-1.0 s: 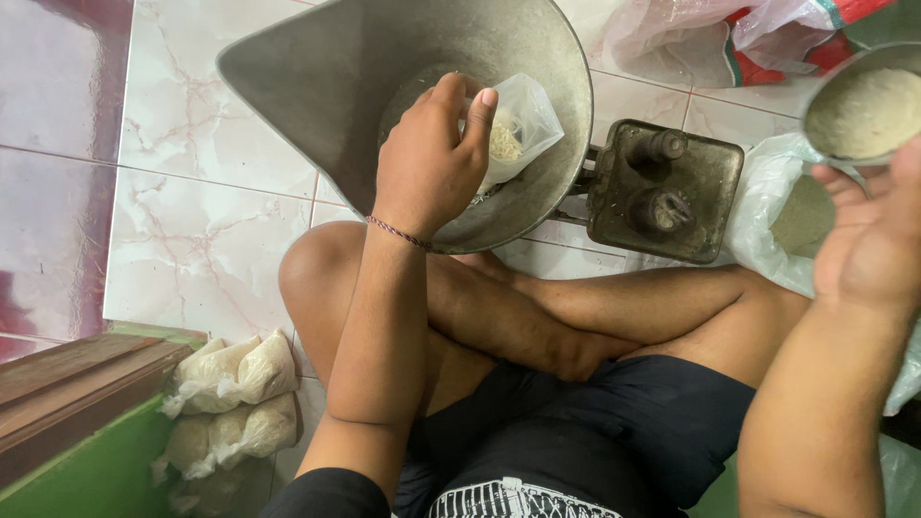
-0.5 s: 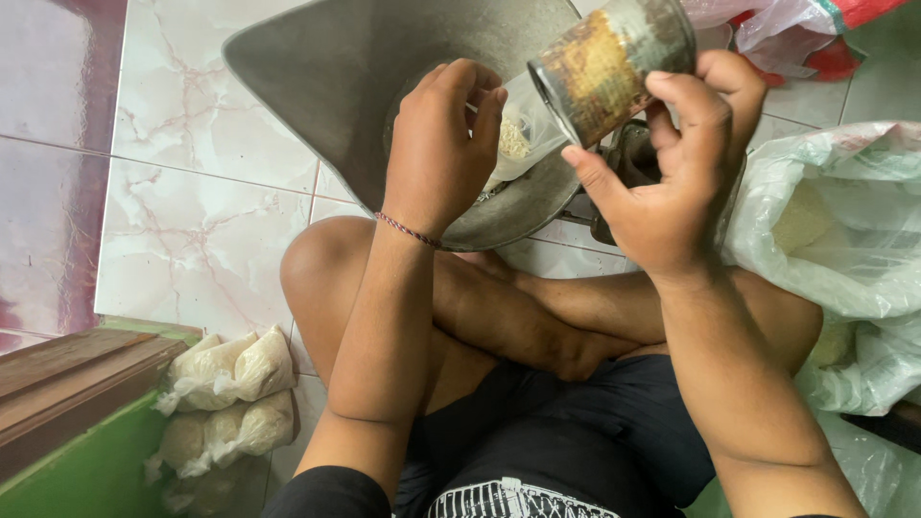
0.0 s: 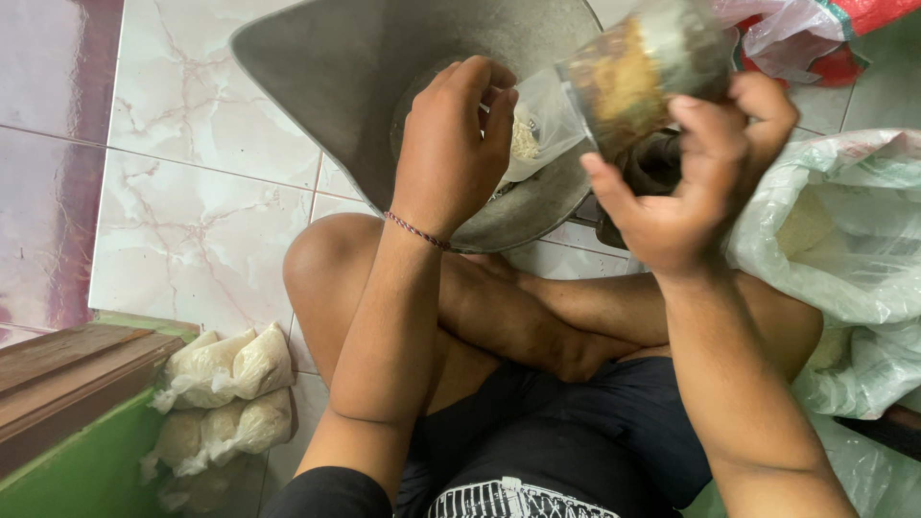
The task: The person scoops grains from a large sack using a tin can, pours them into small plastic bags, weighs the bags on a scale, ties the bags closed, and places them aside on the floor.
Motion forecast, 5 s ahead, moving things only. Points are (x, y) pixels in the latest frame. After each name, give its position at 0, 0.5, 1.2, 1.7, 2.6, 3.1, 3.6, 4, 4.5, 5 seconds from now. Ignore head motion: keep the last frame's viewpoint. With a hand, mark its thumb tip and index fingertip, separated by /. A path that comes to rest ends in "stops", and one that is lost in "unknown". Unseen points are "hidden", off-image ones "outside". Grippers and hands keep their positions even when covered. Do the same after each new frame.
rusty tin can: (643, 78) (862, 219) (794, 223) (854, 220) (680, 81) (607, 72) (596, 78) (594, 78) (883, 183) (822, 235)
left hand: (506, 99)/(508, 99) (504, 105)/(513, 97) (522, 110)/(513, 95) (515, 110)/(510, 102) (510, 112)/(512, 99) (507, 110)/(512, 97) (507, 110)/(508, 99) (504, 110)/(508, 100) (516, 110)/(508, 100) (538, 99)/(500, 90)
right hand: (598, 152)/(685, 108) (855, 206)/(906, 209) (768, 229)/(808, 215) (869, 228)/(883, 235) (665, 144)/(760, 88) (570, 151)/(654, 99) (562, 151)/(640, 106) (562, 147)/(643, 112) outside (804, 233)/(860, 224)

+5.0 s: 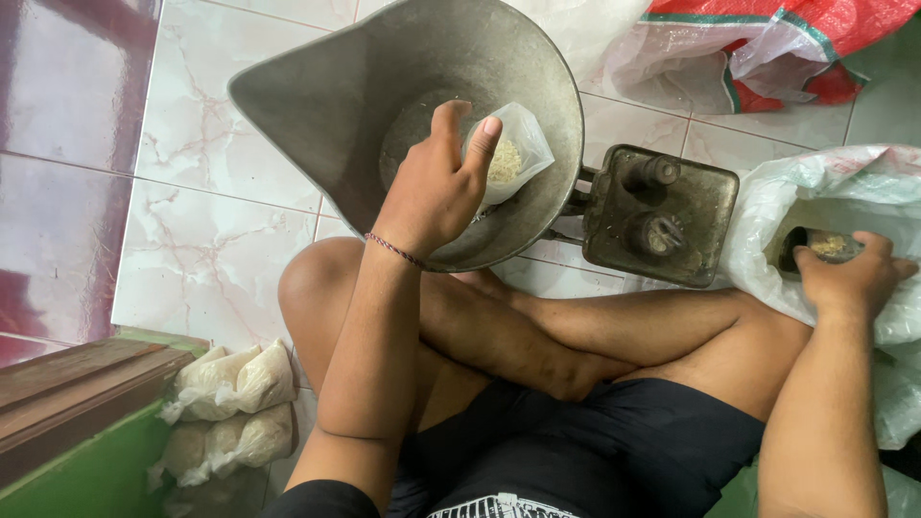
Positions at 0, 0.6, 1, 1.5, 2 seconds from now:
rusty tin can: (820, 250) (812, 233) (874, 252) (831, 176) (597, 120)
small clear plastic bag of grains: (509, 152) (525, 157) stops
left hand: (493, 123)/(469, 115) (516, 138)/(499, 128) (517, 150)/(503, 129) (495, 143)/(482, 152) (510, 139)/(506, 113)
right hand: (801, 249)/(858, 239) (823, 231)/(853, 237) (912, 269)/(900, 270) (822, 224)/(885, 215) (556, 187)/(639, 146)

